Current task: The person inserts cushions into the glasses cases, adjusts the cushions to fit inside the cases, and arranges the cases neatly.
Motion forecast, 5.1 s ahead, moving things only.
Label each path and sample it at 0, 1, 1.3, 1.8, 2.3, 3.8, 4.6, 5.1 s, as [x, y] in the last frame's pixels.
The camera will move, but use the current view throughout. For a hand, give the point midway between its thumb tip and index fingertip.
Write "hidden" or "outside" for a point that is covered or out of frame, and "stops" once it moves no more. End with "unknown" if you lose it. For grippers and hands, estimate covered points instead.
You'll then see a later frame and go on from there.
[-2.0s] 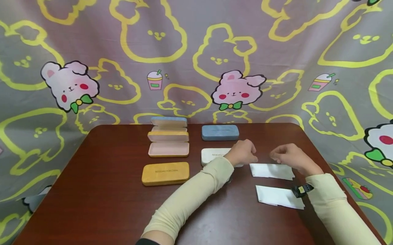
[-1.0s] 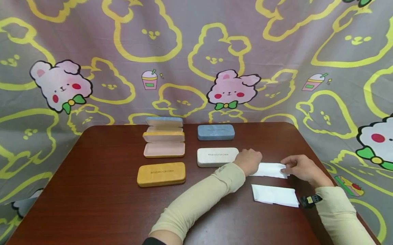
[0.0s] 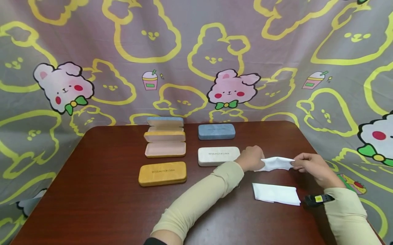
white folded tissue cushion: [274, 164] [261, 146] [248, 143] [227, 141] [206, 141] [166, 148] stops
left hand: [260, 165] [246, 142] [235, 138] [214, 138] [193, 137] [152, 144] [151, 144] [147, 143]
right hand: [292, 164] [278, 142] [264, 138] [242, 136] [222, 136] [182, 144] stops

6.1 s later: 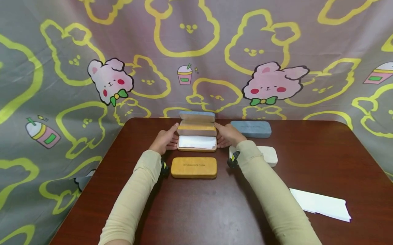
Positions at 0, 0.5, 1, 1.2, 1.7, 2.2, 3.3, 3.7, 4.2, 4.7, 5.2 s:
white folded tissue cushion: [321, 205] [321, 205] [321, 205] [321, 205] [321, 205] [321, 205] [321, 205] [321, 205] [313, 208] [315, 205] [317, 205]
left hand: [178, 131] [178, 134] [178, 138] [177, 137] [185, 134] [208, 140] [261, 165] [281, 180] [288, 199] [291, 194] [292, 193]
right hand: [215, 131] [214, 134] [215, 138] [216, 136] [226, 136] [243, 142] [287, 169] [299, 180] [316, 190] [336, 198] [342, 203]

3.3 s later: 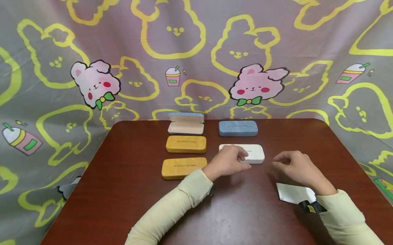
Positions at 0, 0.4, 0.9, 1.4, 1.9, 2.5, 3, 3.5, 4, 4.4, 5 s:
white folded tissue cushion: [295, 193] [295, 193] [295, 194] [298, 194] [300, 194] [303, 190] [304, 178] [285, 160] [258, 149] [240, 140] [222, 133]
left hand: [249, 162] [268, 176] [275, 192] [278, 188] [279, 187] [285, 184] [283, 172] [265, 155] [242, 143] [224, 133] [207, 128]
right hand: [273, 164] [284, 174] [299, 183] [317, 189] [322, 193] [329, 190] [327, 175] [304, 157] [274, 145] [258, 135] [238, 129]

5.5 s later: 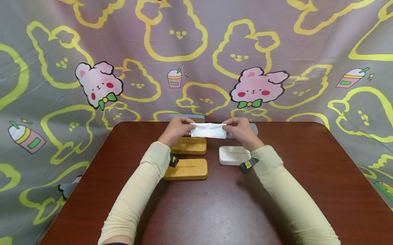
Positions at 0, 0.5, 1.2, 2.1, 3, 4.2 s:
white folded tissue cushion: [208, 131] [197, 130] [189, 128] stops
blue glasses case: [190, 118] [190, 118] [190, 118] [190, 118] [190, 118] [180, 122]
left hand: [196, 126] [186, 124] [178, 123] [175, 124] [170, 123] [169, 122]
right hand: [222, 127] [209, 125] [203, 127] [200, 127] [204, 126] [204, 119]

